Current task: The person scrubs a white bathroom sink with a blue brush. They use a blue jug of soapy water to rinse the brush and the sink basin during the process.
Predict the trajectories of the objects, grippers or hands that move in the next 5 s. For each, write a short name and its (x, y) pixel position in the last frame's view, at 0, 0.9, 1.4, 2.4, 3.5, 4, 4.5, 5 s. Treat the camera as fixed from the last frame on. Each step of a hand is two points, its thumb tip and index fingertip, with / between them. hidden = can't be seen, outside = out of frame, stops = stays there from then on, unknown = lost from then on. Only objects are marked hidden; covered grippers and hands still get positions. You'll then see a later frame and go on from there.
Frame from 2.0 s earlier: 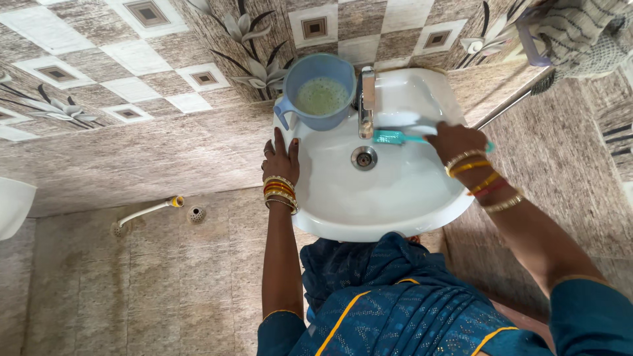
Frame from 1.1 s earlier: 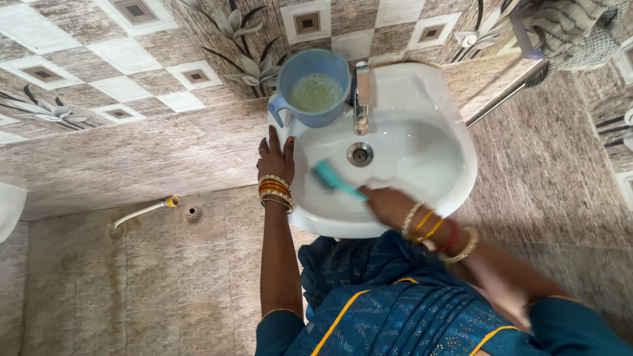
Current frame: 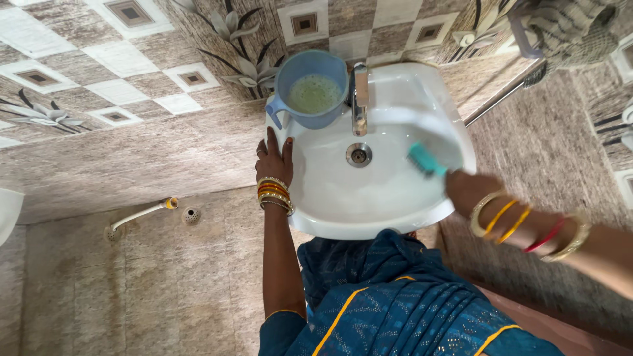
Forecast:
turquoise scrub brush: (435, 168) (398, 152) (391, 145) (369, 130) (431, 135) (318, 186) (395, 179) (396, 147)
right hand: (454, 197)/(450, 177) (410, 180)/(401, 164) (418, 162)/(406, 149) (398, 134)/(383, 123) (461, 152)/(447, 135) (346, 198)/(338, 189) (425, 192)/(412, 185) (407, 167)/(403, 163)

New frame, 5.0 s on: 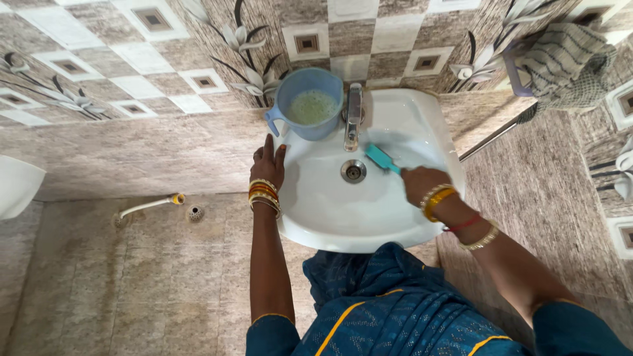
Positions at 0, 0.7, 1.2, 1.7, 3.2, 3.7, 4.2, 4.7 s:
turquoise scrub brush: (391, 165) (355, 172) (386, 185) (383, 178) (383, 169) (353, 176) (385, 176) (349, 175)
right hand: (400, 185)/(396, 181) (385, 202)/(374, 180) (412, 205)/(403, 192) (399, 202)/(394, 198) (400, 202)/(391, 192) (390, 207)/(382, 197) (398, 205)/(390, 193) (389, 204)/(383, 192)

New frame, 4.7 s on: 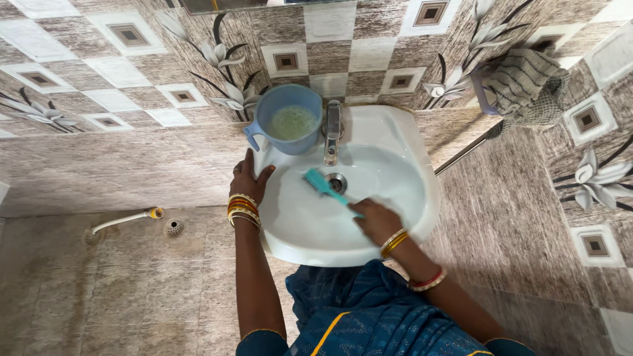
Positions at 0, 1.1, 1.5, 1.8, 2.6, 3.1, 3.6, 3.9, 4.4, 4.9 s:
turquoise scrub brush: (330, 192) (337, 189) (324, 194) (340, 185) (329, 197) (331, 203) (376, 181) (338, 206) (379, 181) (380, 186)
right hand: (370, 221)/(364, 209) (374, 218)/(368, 206) (365, 219)/(361, 209) (377, 206)/(370, 197) (372, 213)/(363, 201) (370, 217)/(361, 206) (387, 211)/(379, 200) (375, 221)/(366, 211) (393, 210)/(386, 198) (393, 211)/(386, 199)

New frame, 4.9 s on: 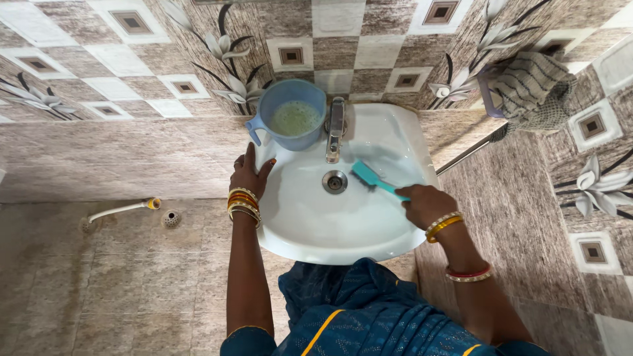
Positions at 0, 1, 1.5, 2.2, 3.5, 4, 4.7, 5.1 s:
turquoise scrub brush: (379, 183) (326, 180) (346, 184) (332, 185) (322, 182) (319, 185) (375, 181) (378, 181)
right hand: (392, 208)/(385, 196) (377, 200)/(364, 187) (385, 201)/(371, 190) (377, 206)/(364, 193) (364, 208)/(357, 192) (361, 210)/(352, 195) (390, 207)/(383, 196) (397, 208)/(390, 198)

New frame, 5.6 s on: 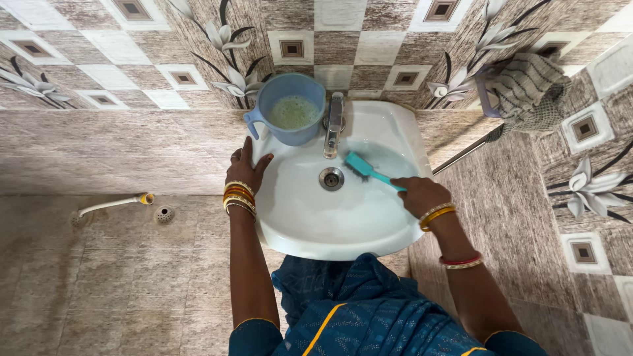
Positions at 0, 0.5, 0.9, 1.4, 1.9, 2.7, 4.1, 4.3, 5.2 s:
turquoise scrub brush: (373, 174) (388, 167) (328, 173) (311, 170) (323, 172) (356, 181) (352, 204) (333, 182) (333, 188)
right hand: (394, 198)/(387, 186) (423, 179)/(413, 169) (364, 186)/(355, 174) (346, 185)/(333, 175) (351, 194)/(344, 183) (382, 206)/(376, 194) (375, 223)/(366, 205) (361, 220)/(355, 202) (364, 219)/(356, 199)

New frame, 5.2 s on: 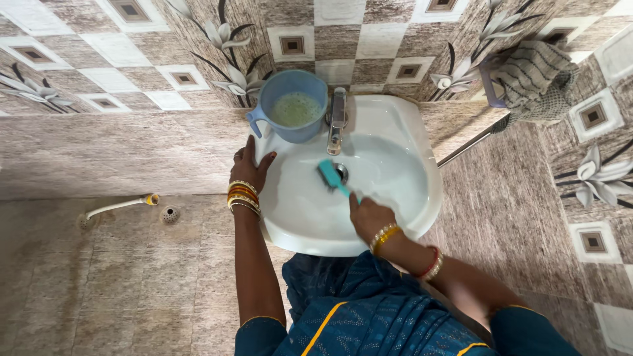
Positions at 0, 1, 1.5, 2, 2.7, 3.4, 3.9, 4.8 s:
turquoise scrub brush: (339, 185) (357, 195) (383, 175) (384, 172) (315, 189) (374, 169) (384, 175) (382, 172)
right hand: (371, 215)/(363, 195) (373, 218)/(370, 201) (396, 205)/(389, 192) (398, 194)/(395, 185) (351, 205)/(345, 195) (393, 188)/(388, 177) (398, 198)/(396, 188) (391, 195)/(390, 184)

